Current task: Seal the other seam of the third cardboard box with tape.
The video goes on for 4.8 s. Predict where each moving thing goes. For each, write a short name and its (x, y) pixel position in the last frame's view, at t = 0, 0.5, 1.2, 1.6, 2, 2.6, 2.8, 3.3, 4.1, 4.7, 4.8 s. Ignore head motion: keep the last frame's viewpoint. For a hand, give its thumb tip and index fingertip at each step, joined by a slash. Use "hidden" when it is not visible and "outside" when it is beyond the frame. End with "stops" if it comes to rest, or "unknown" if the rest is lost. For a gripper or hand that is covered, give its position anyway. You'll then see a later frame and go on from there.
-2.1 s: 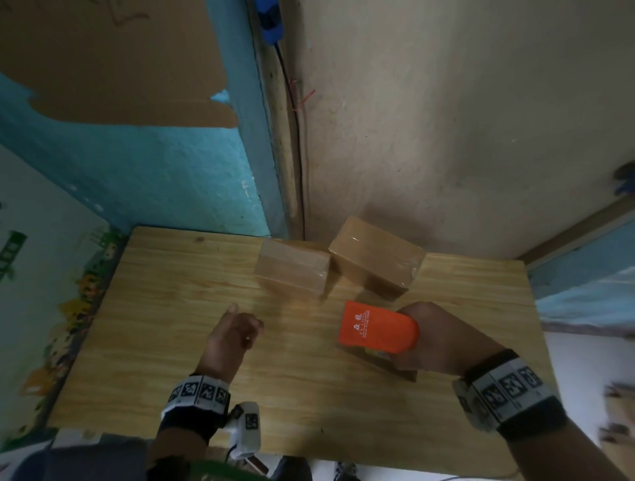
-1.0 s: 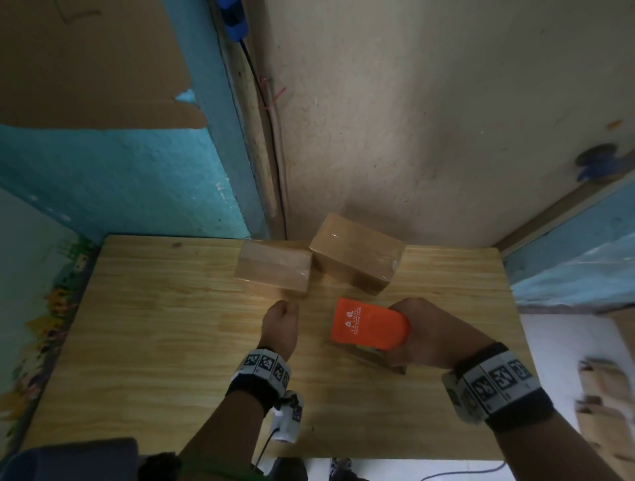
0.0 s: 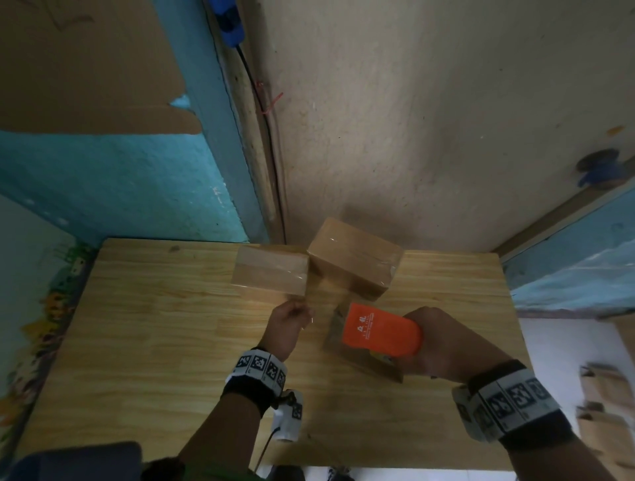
orange tape dispenser: (382, 332) (370, 330) (362, 329) (375, 331) (406, 340) (411, 346) (415, 345) (429, 349) (422, 348) (386, 339) (383, 339)
small brown cardboard box: (361, 353) (361, 353) (367, 355) (369, 357) (373, 349) (366, 353) (352, 346) (342, 343) stops
left hand: (309, 316)/(309, 320) (324, 327)/(327, 330) (347, 374)/(357, 302) (344, 356)/(352, 303) (341, 361)/(350, 291) (325, 370)/(332, 312) (312, 371)/(313, 310) (304, 367)/(302, 307) (302, 362)/(305, 301) (297, 354)/(309, 299) (298, 352)/(309, 298)
right hand: (391, 370)/(399, 353) (381, 367)/(390, 349) (371, 367)/(384, 344) (384, 368)/(392, 337) (414, 378)/(425, 345) (427, 386)/(422, 357) (430, 386)/(425, 358) (445, 390)/(437, 362) (426, 376)/(429, 340) (397, 350)/(405, 334) (395, 346)/(402, 334)

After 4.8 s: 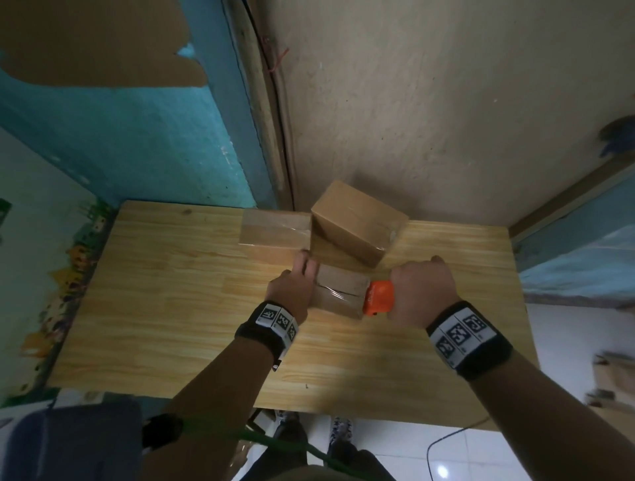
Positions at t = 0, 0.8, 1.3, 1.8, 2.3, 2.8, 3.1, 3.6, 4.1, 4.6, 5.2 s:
orange tape dispenser: (380, 298) (402, 276) (407, 300) (435, 281) (402, 296) (387, 304) (384, 306) (375, 315) (367, 310) (347, 312) (332, 319)
small brown cardboard box: (337, 291) (336, 294) (336, 312) (343, 318) (346, 325) (344, 330) (339, 333) (318, 323) (317, 327) (311, 337) (308, 343)
left hand: (299, 309)/(311, 260) (337, 326)/(303, 283) (315, 345)/(310, 294) (310, 347)/(313, 298) (352, 319)/(308, 307) (350, 332)/(310, 313) (323, 295)/(294, 323) (297, 296)/(275, 289) (301, 298)/(254, 306) (297, 303)/(236, 286) (266, 306)/(260, 318)
right hand: (391, 304)/(399, 293) (395, 293)/(411, 296) (402, 317)/(416, 316) (429, 302)/(446, 301) (391, 320)/(404, 311) (375, 331)/(384, 307) (374, 330)/(384, 305) (374, 340)/(380, 319) (360, 334)/(370, 316) (344, 339)/(355, 325) (328, 341)/(346, 325)

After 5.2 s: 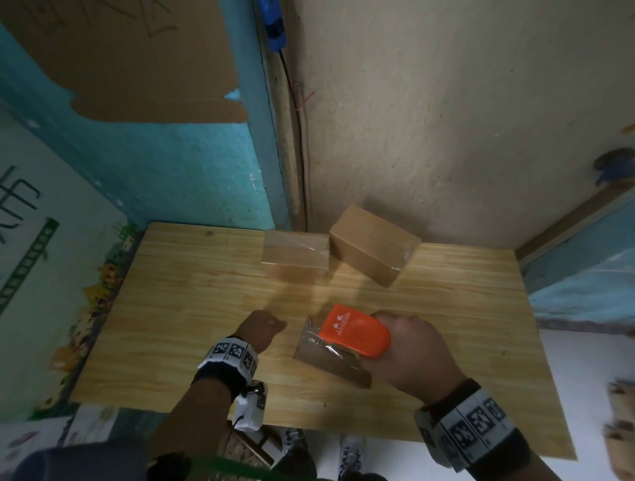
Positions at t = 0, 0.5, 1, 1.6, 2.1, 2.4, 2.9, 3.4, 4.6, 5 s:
orange tape dispenser: (355, 331) (351, 330) (353, 330) (369, 322) (391, 318) (386, 318) (388, 320) (381, 304) (377, 303) (368, 307)
small brown cardboard box: (332, 355) (332, 355) (332, 355) (346, 356) (352, 354) (359, 361) stops
left hand: (286, 323)/(279, 334) (303, 329)/(282, 311) (293, 342)/(266, 336) (340, 323)/(334, 327) (335, 323)/(317, 340) (342, 326)/(331, 343) (352, 292)/(363, 311) (361, 310)/(356, 323) (348, 327)/(346, 324) (334, 306)/(333, 310)
right hand: (354, 351)/(368, 338) (342, 347)/(366, 338) (349, 347)/(366, 337) (366, 345)/(380, 335) (391, 347)/(398, 334) (387, 346)/(395, 334) (388, 349)/(387, 320) (375, 336)/(378, 305) (369, 332)/(374, 304) (365, 334)/(365, 301)

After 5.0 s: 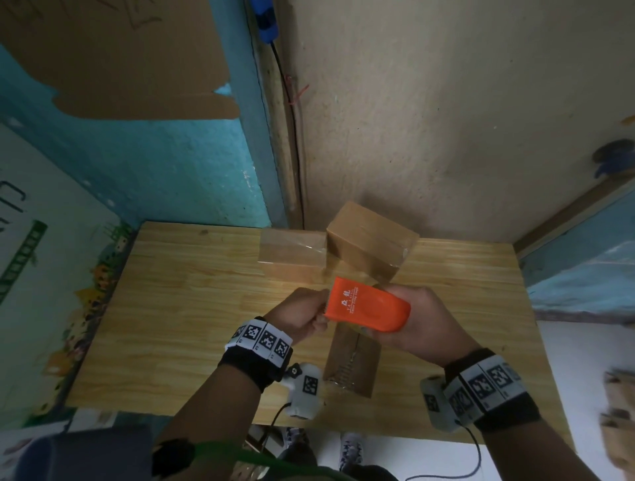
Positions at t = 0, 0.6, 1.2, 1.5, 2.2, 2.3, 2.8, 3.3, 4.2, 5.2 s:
left hand: (333, 305)/(331, 310) (326, 309)/(333, 309) (335, 308)/(345, 310) (336, 308)/(340, 311) (342, 306)/(344, 312) (351, 318)/(353, 292) (354, 313)/(355, 291) (344, 307)/(345, 306) (352, 303)/(351, 306) (352, 304)/(352, 312)

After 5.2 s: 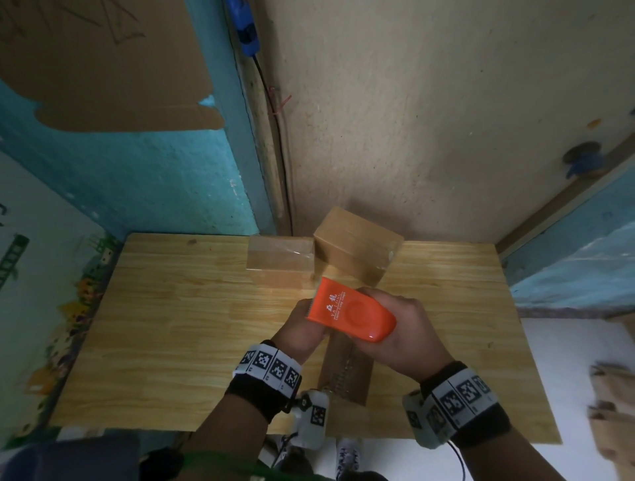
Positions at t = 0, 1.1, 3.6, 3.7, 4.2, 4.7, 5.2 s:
orange tape dispenser: (351, 310) (366, 315) (356, 313) (355, 312) (362, 306) (355, 306) (366, 303)
left hand: (341, 307)/(341, 315) (334, 322)/(331, 329) unknown
right hand: (346, 337)/(348, 297) (361, 342)/(362, 302) (354, 335)/(353, 296) (353, 335)/(352, 296) (354, 331)/(358, 290) (350, 330)/(352, 290) (360, 331)/(362, 292)

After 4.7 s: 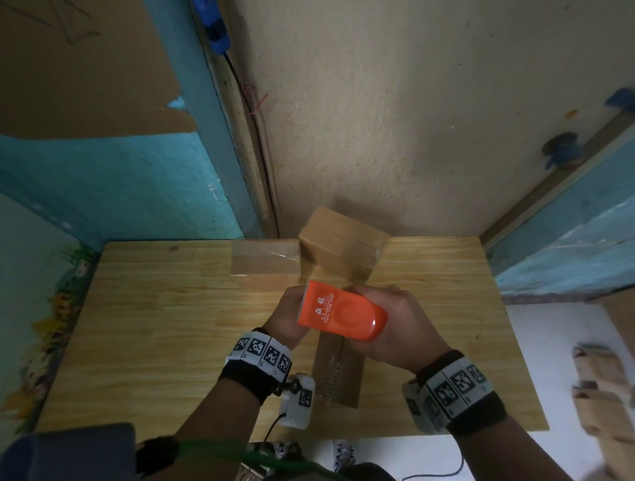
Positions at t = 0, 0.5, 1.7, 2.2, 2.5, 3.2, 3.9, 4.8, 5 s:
orange tape dispenser: (342, 310) (353, 307) (346, 302) (338, 295) (338, 288) (346, 297) (352, 300) (342, 303) (343, 305)
left hand: (334, 299)/(337, 302) (332, 284)/(334, 293) (332, 309)/(336, 306) (320, 309)/(322, 308) unknown
right hand: (338, 335)/(339, 294) (348, 335)/(349, 295) (346, 328)/(345, 296) (338, 323)/(338, 287) (337, 318)/(336, 277) (345, 323)/(349, 293) (351, 326)/(356, 301) (349, 326)/(361, 317) (350, 328)/(360, 318)

